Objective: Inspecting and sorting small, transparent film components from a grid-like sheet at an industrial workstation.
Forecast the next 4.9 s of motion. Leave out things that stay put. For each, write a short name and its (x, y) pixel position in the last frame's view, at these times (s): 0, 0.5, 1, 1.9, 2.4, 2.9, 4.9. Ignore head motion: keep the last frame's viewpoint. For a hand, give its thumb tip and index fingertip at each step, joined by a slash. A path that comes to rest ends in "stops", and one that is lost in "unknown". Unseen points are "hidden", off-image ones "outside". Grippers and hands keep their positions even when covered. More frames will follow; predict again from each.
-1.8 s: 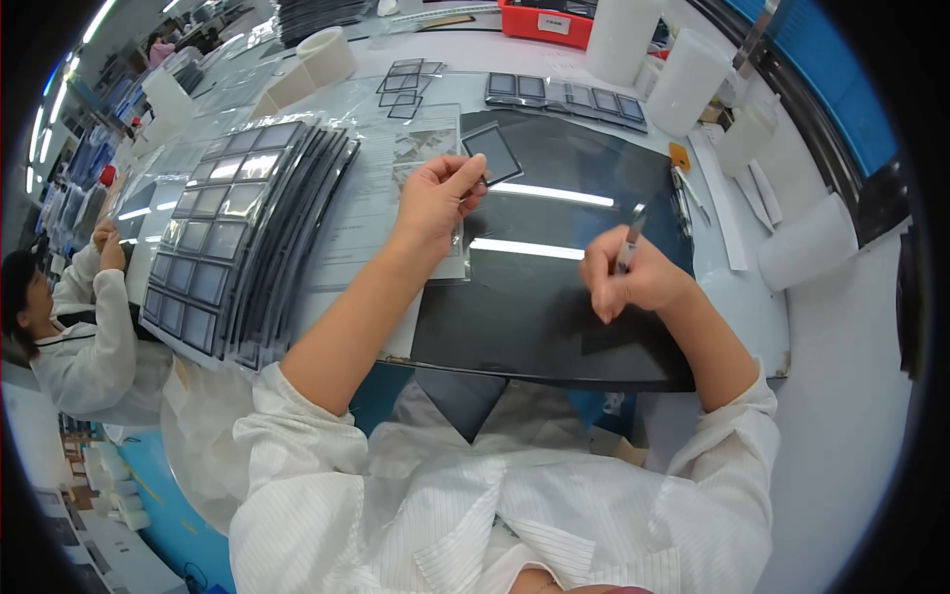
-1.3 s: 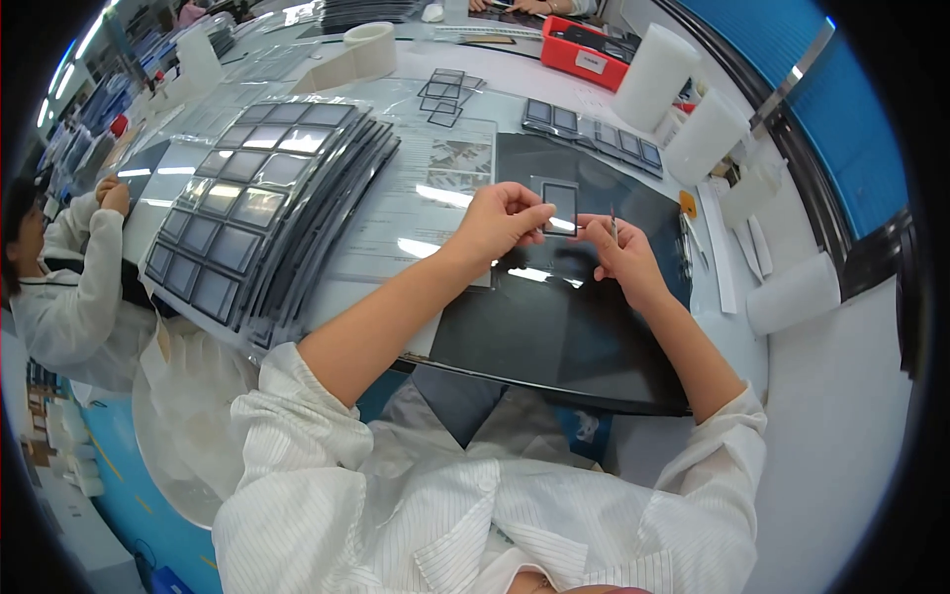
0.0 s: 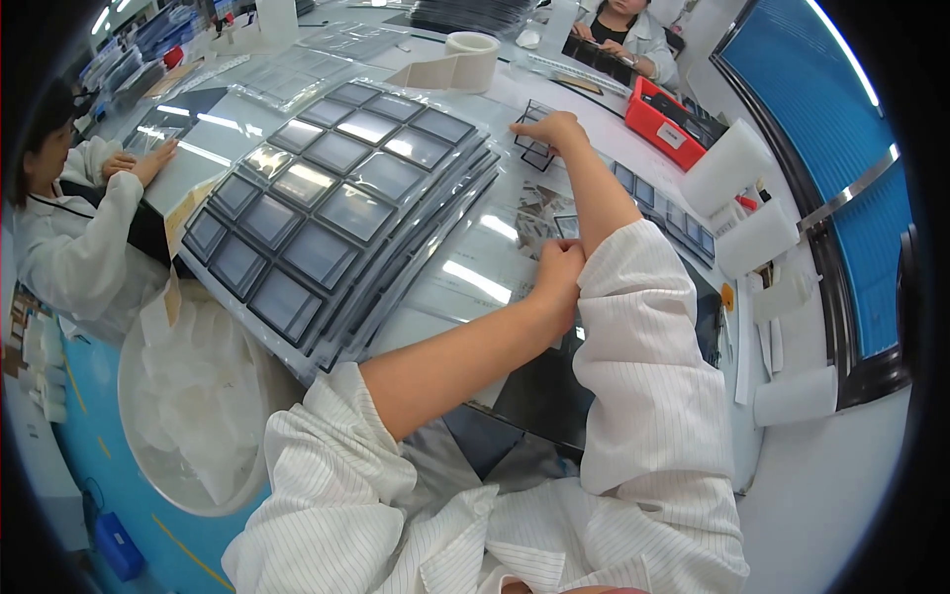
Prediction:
silver craft knife: hidden hidden hidden (726, 329) (702, 377) (700, 377) hidden
strip of four black-bordered films: hidden hidden hidden (658, 343) (633, 392) (628, 393) (629, 404)
left hand: (588, 241)/(581, 246) (595, 250)/(594, 252) (599, 251)/(593, 256) (619, 264)/(621, 289) (616, 339)/(599, 346) (605, 345)/(589, 352) (598, 353)/(574, 357)
right hand: (510, 132)/(554, 135) (516, 135)/(559, 145) (514, 140)/(550, 147) (705, 338)/(707, 344) (682, 387)/(683, 395) (683, 382)/(683, 392) unknown

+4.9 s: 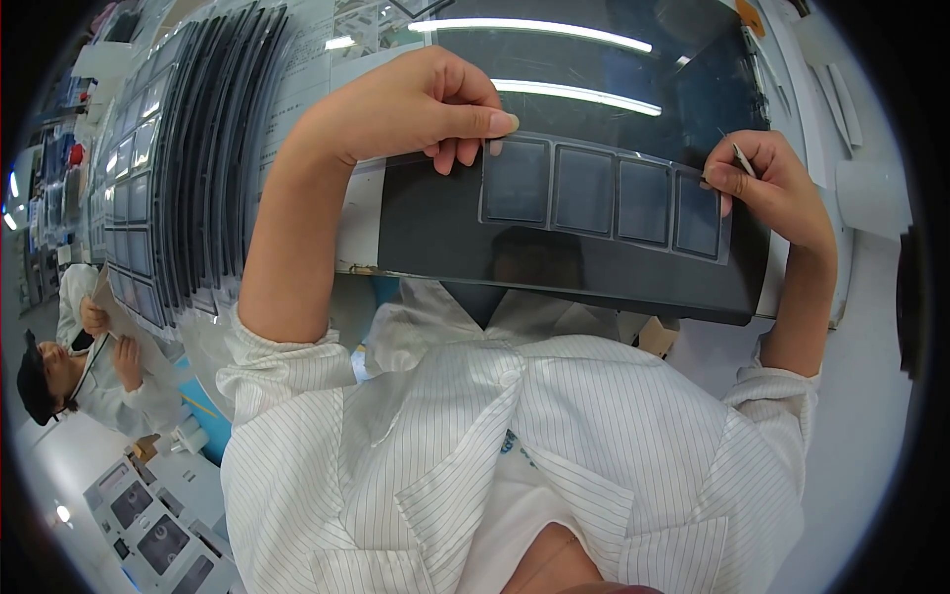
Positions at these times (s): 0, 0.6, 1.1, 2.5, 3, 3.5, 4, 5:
silver craft knife: hidden (742, 162) (742, 161) (732, 172) (729, 175) (717, 179) (713, 181) (716, 170)
strip of four black-bordered films: (610, 196) (610, 199) (611, 196) (608, 214) (608, 218) (612, 223) (611, 227) (620, 217)
left hand: (516, 128)/(488, 147) (515, 130)/(485, 148) (513, 130)/(487, 149) (510, 145)/(475, 164) (507, 148)/(471, 166) (486, 144)/(452, 162) (487, 147)/(451, 163) (472, 138)/(436, 160)

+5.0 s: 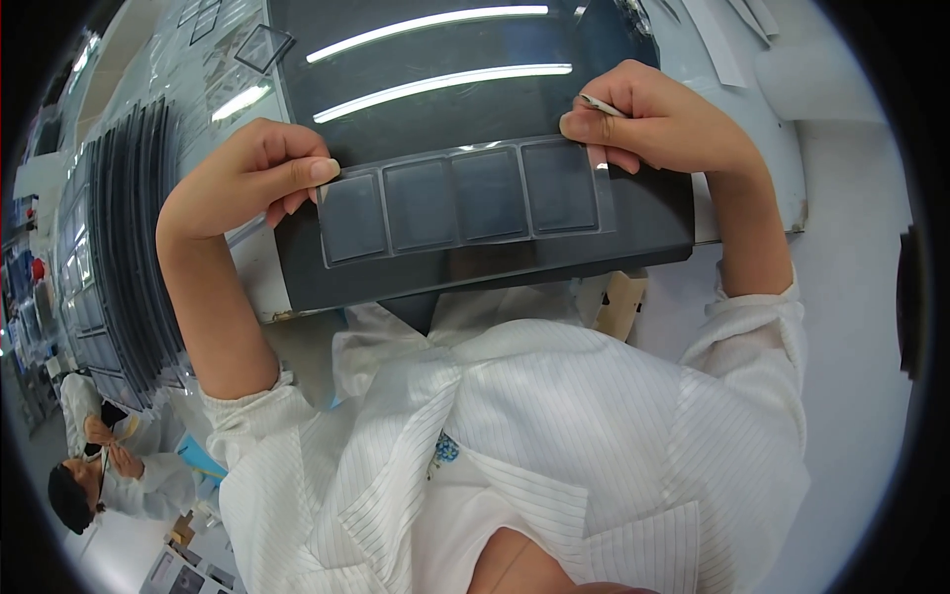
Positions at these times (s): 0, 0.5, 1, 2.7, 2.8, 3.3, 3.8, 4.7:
silver craft knife: (600, 105) (603, 100) (601, 59) outside outside outside (268, 5) (196, 12)
strip of four black-bordered films: (457, 199) (461, 189) (469, 114) outside outside outside outside outside
left hand: (336, 166)/(313, 197) (337, 158)/(318, 188) (350, 109)/(345, 141) (359, 67)/(346, 89) (360, 68)/(346, 88) (368, 65)/(354, 83) stops
right hand: (566, 129)/(610, 156) (567, 119)/(617, 153) (576, 92)/(576, 85) outside outside outside (299, 56)/(276, 10) (192, 48)/(201, 10)

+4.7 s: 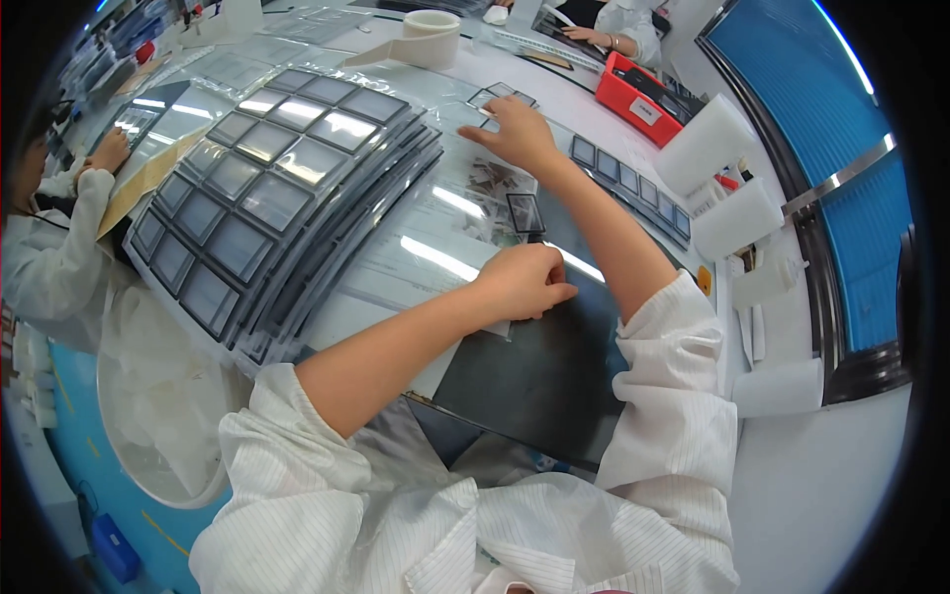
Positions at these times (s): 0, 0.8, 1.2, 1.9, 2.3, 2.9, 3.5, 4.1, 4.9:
silver craft knife: (488, 113) (692, 79) (776, 227) (742, 309) (734, 310) (724, 291) (785, 288) stops
small black-bordered film piece: (524, 212) (513, 181) (516, 163) (521, 126) stops
clear grid sheet with a few black-bordered films: (502, 105) (597, 72) (673, 195) (676, 310) (658, 320) (633, 338) (654, 348) (616, 263) (641, 214)
left hand: (572, 295)/(550, 292) (535, 222)/(542, 205) (515, 172)/(518, 164) (705, 332)/(693, 239) (686, 303)/(692, 277) (652, 342)/(669, 354) (655, 323)/(623, 274) (656, 162)/(620, 184) (739, 91)/(702, 89)
right hand: (463, 133)/(487, 114) (665, 58)/(655, 68) (758, 206)/(743, 210) (725, 295)/(712, 305) (702, 302)/(687, 307) (679, 322)/(670, 312) (750, 292)/(750, 296) (764, 296)/(751, 299) (740, 296)/(731, 287)

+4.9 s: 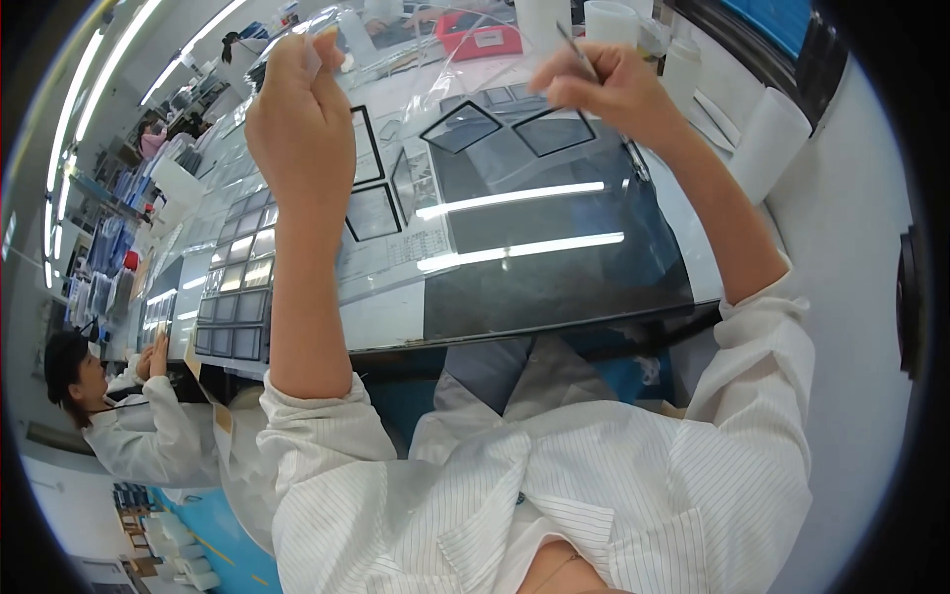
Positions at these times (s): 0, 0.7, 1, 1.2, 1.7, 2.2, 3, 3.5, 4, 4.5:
silver craft knife: (579, 55) (675, 128) (588, 155) (588, 153) (565, 196) (610, 222) (608, 299) (595, 341) (586, 337) (582, 331)
clear grid sheet with a few black-bordered films: (445, 119) (501, 237) (500, 231) (496, 230) (494, 236) (502, 242) (497, 234) stops
small black-bordered film piece: hidden (648, 368) (636, 342) (628, 327) (613, 298) (601, 277) (581, 278) stops
left hand: (327, 45)/(332, 58) (362, 143)/(359, 186) (419, 201)/(413, 224) (416, 205)/(407, 226) (417, 220)/(409, 232) (415, 222)/(406, 234) (530, 352)/(523, 348) (565, 381)/(559, 376) (562, 384)/(556, 378) (554, 385)/(548, 382)
right hand: (542, 95)/(544, 97) (642, 171)/(638, 169) (573, 179)/(582, 182) (572, 172)/(577, 175) (554, 230)/(552, 205) (619, 269)/(605, 256) (607, 306)/(595, 278) (594, 327)/(586, 305) (600, 319)/(590, 307) (601, 312)/(592, 301)

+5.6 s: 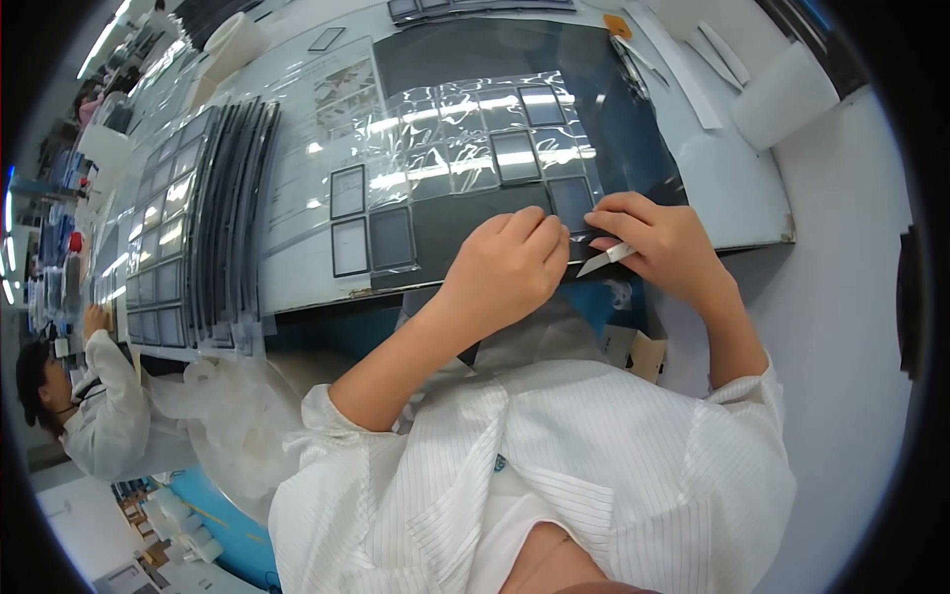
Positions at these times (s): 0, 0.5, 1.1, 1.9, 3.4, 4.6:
silver craft knife: (610, 257) (623, 300) (613, 269) (568, 281) (553, 136) (563, 120)
clear grid sheet with a few black-bordered films: (450, 148) (458, 170) (477, 198) (475, 204) (473, 222) (465, 208)
small black-bordered film piece: (573, 203) (579, 243) (567, 312) (560, 319) (491, 175) hidden
left hand: (548, 253)/(560, 234) (542, 280)/(534, 242) (565, 310)/(547, 236) (562, 321)/(550, 241) (477, 175)/(478, 159) (332, 146)/(318, 143)
right hand: (602, 251)/(600, 223) (614, 265)/(609, 250) (630, 280)/(613, 253) (598, 298)/(582, 281) (515, 159)/(525, 171) (554, 147)/(563, 122)

